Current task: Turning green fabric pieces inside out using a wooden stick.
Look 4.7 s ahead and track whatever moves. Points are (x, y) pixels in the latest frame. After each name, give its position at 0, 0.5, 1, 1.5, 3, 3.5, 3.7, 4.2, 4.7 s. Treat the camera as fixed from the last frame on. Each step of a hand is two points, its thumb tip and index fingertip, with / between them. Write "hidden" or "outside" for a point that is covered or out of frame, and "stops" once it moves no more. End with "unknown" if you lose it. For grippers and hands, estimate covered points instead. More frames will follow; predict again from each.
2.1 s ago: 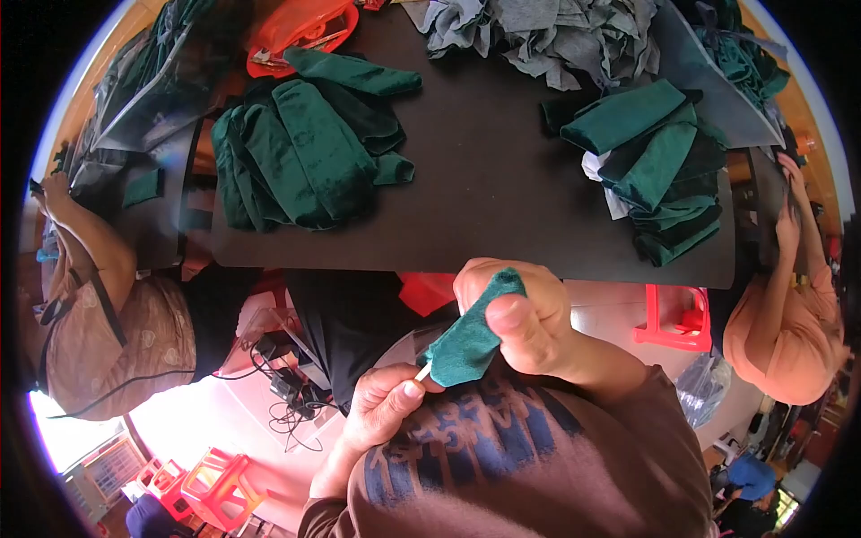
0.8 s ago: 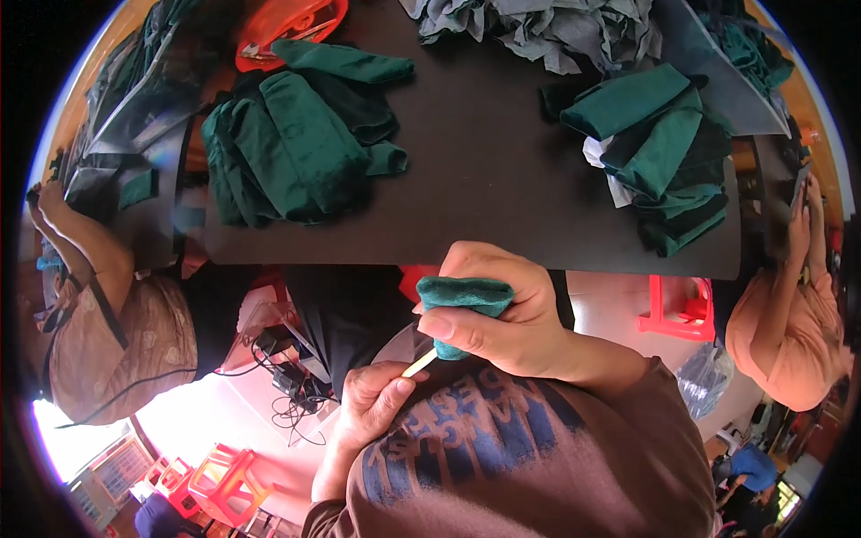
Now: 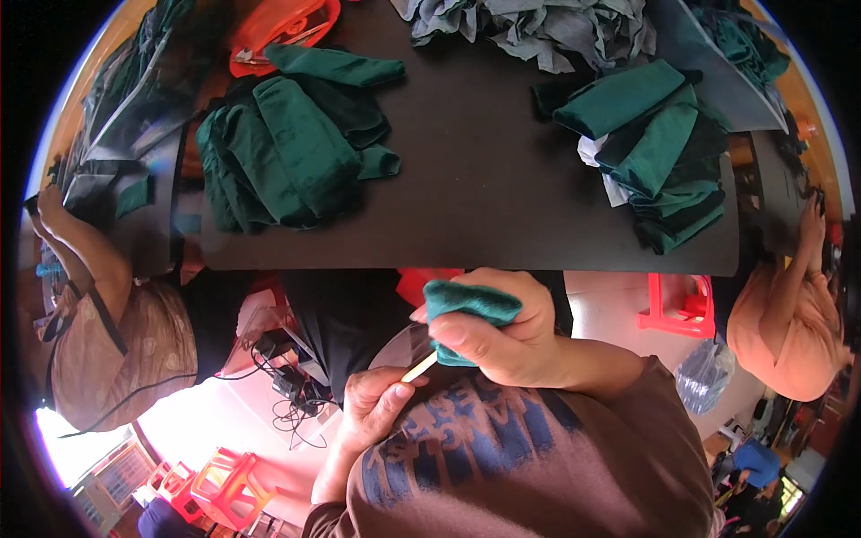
wooden stick: (421, 366) (421, 365) (419, 367) (423, 358) (404, 323) (419, 343) (444, 342) (423, 332) (403, 335)
green velvet fabric piece: (468, 312) (475, 309) (466, 314) (477, 298) (426, 281) (424, 313) (465, 321) (468, 301) (458, 280)
left hand: (409, 388)/(420, 379) (408, 385)/(421, 381) (410, 384)/(425, 378) (412, 379)/(425, 374) (391, 362)/(410, 360) (403, 375)/(423, 377) (421, 376)/(433, 378) (410, 359)/(436, 357) (398, 370)/(423, 365)
right hand: (437, 335)/(430, 315) (436, 333)/(422, 317) (431, 337)/(418, 328) (449, 318)/(430, 297) (427, 370)/(397, 351) (515, 393)/(487, 247) (512, 278)/(471, 223) (463, 199)/(439, 208) (446, 229)/(431, 172)

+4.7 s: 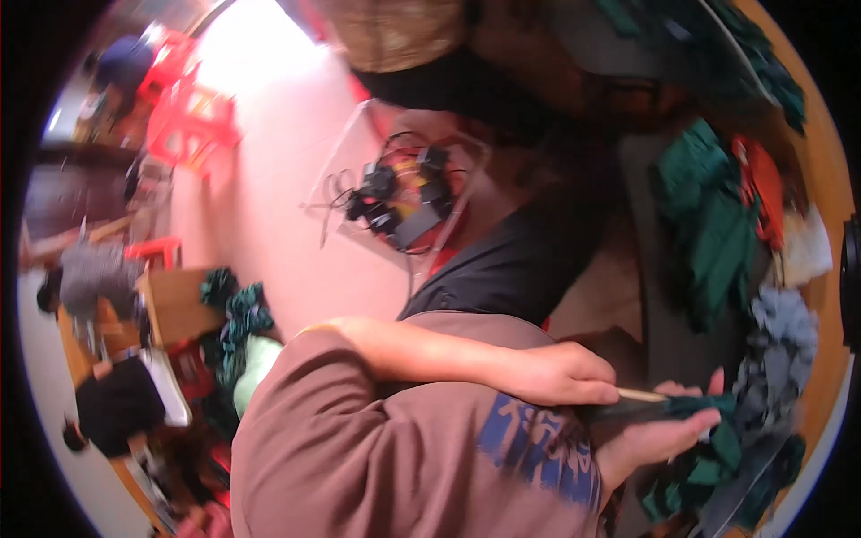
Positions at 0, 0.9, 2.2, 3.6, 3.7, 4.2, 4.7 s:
wooden stick: (640, 395) (586, 400) (575, 405) (571, 398) (570, 398) (580, 398) (709, 366)
green velvet fabric piece: (666, 409) (644, 425) (637, 439) (641, 432) (639, 433) (649, 432) (675, 454)
left hand: (616, 402)/(598, 405) (575, 406)/(566, 402) (569, 410)/(561, 403) (567, 406)/(554, 403) (567, 406)/(555, 402) (574, 404)/(559, 403) (637, 425)/(649, 396)
right hand: (724, 418)/(715, 372) (677, 445)/(681, 405) (671, 453)/(688, 437) (670, 448)/(680, 436) (669, 447)/(677, 438) (684, 452)/(686, 444) (702, 462)/(705, 455)

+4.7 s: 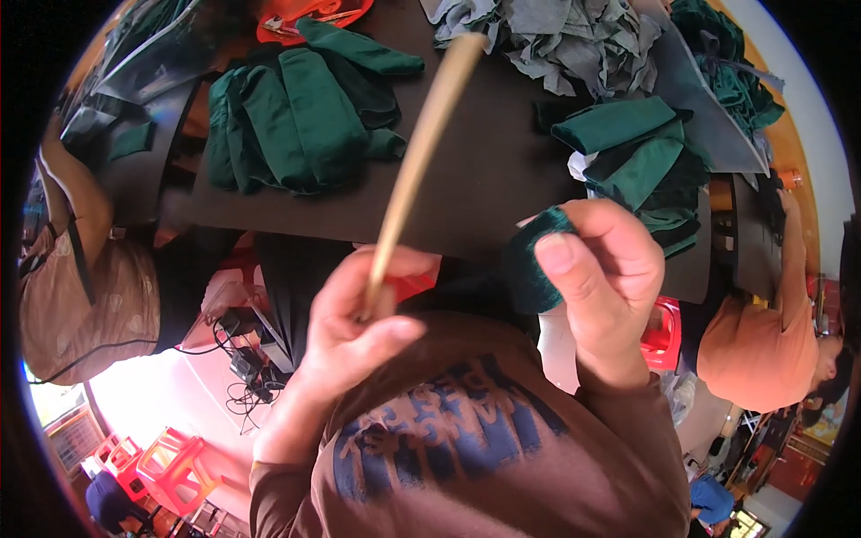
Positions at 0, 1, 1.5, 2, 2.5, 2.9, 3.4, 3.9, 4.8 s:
wooden stick: (414, 168) (407, 253) (345, 260) (348, 258) (342, 256) (343, 256) (329, 220) (353, 169) (456, 265)
green velvet fabric piece: (533, 261) (621, 150) stops
green velvet fabric piece: (326, 116) (326, 116) (326, 116) (326, 116) (326, 116) (320, 100) (397, 203) (402, 265) (469, 214)
left hand: (416, 329)/(415, 277) (386, 331)/(395, 329) (346, 339)/(356, 331) (348, 335)/(359, 328) (347, 335)/(357, 328) (349, 333)/(359, 327) (339, 319)/(354, 310) (375, 298)/(387, 264) (368, 350)/(390, 340)
right hand: (542, 246)/(541, 228) (521, 133)/(539, 90) (349, 149)/(349, 136) (354, 151)/(354, 138) (346, 156)/(343, 141) (347, 171)/(341, 158) (445, 220)/(433, 204) (471, 334)/(444, 309) (510, 194)/(466, 192)

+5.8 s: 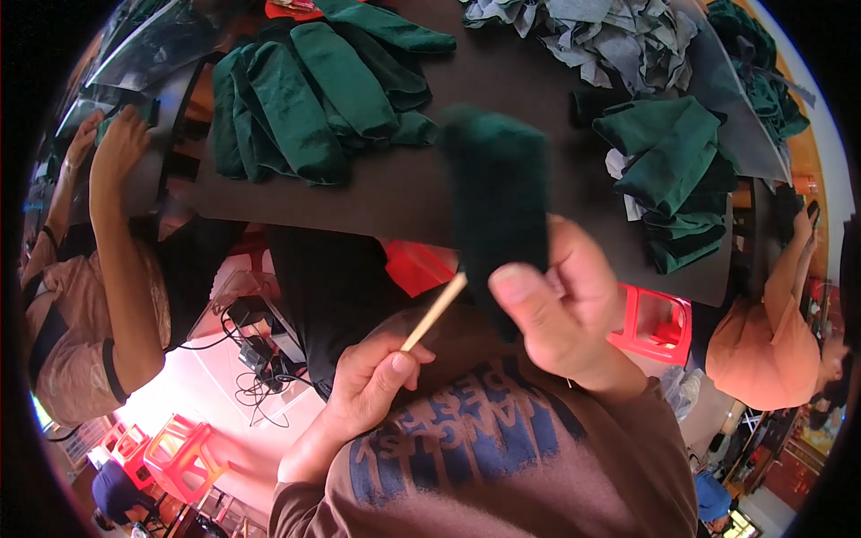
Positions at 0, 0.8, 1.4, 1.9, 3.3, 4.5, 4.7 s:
wooden stick: (436, 311) (441, 342) (428, 338) (432, 338) (431, 336) (433, 339) (439, 342)
green velvet fabric piece: (498, 208) (503, 286) (491, 280) (495, 279) (489, 286) (488, 290) (501, 292)
left hand: (406, 359)/(424, 358) (421, 365)/(437, 367) (410, 361)/(431, 369) (411, 365)/(433, 374) stops
right hand: (500, 278)/(505, 268) (497, 306)/(479, 286) (497, 283)/(478, 310) (527, 248)/(523, 263) (527, 262)/(496, 277) (497, 287)/(498, 302) (519, 281)/(517, 251)

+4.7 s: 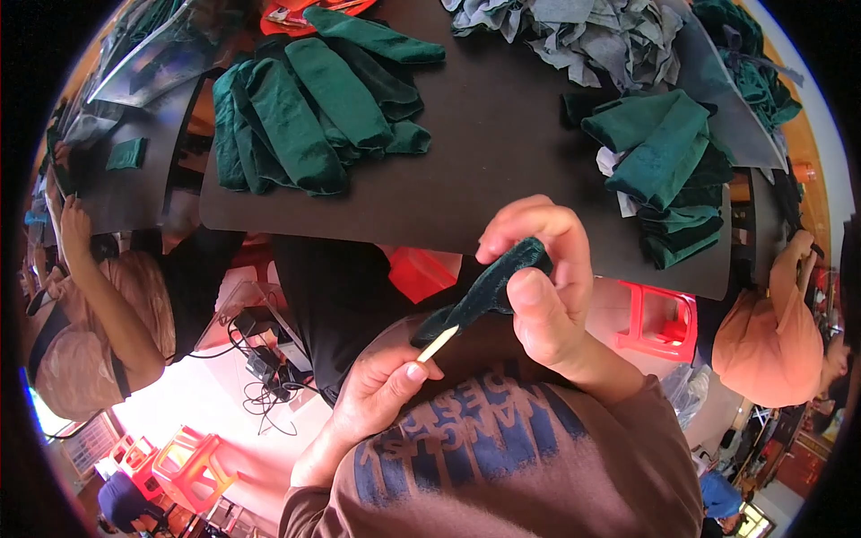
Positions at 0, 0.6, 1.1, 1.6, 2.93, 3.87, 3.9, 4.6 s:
wooden stick: (439, 343) (438, 348) (434, 347) (462, 311) (442, 354) (440, 361) (439, 360) (444, 348)
green velvet fabric piece: (488, 288) (485, 297) (482, 299) (520, 266) (497, 305) (503, 306) (504, 304) (522, 295)
right hand: (507, 277)/(504, 249) (498, 277)/(515, 283) (487, 290)/(500, 290) (514, 276)/(540, 260) (496, 289)/(489, 286) (479, 339)/(452, 316) (487, 333)/(457, 310) (556, 291)/(485, 245)

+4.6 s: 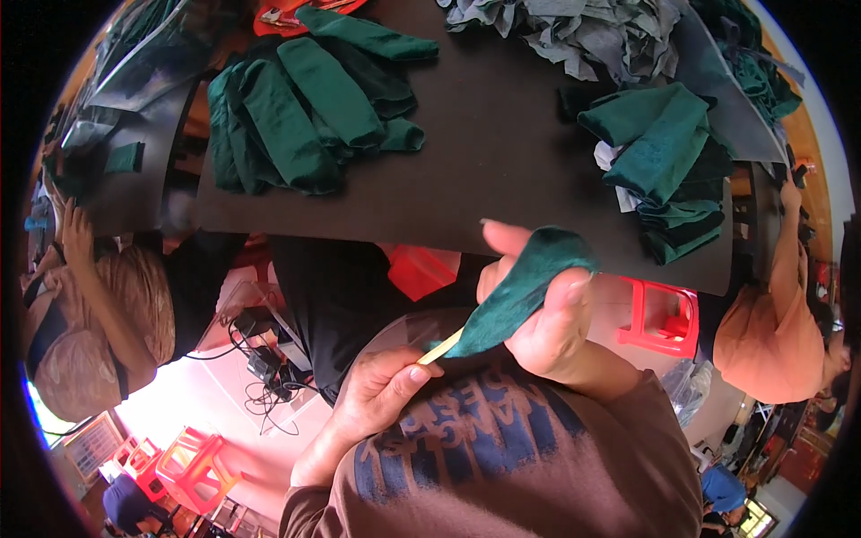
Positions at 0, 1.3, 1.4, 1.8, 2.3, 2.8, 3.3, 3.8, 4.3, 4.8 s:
green velvet fabric piece: (518, 293) (487, 305) (489, 310) (484, 320) (488, 312) (496, 319) (495, 323) (486, 311) (490, 327) (498, 322)
right hand: (553, 290)/(479, 242) (526, 278)/(486, 255) (527, 283)/(485, 267) (508, 297)/(469, 303) (524, 290)/(476, 275) (531, 293)/(496, 298) (533, 302)/(517, 303) (523, 302)/(503, 289) (508, 320)/(491, 304) (510, 354)/(455, 306)

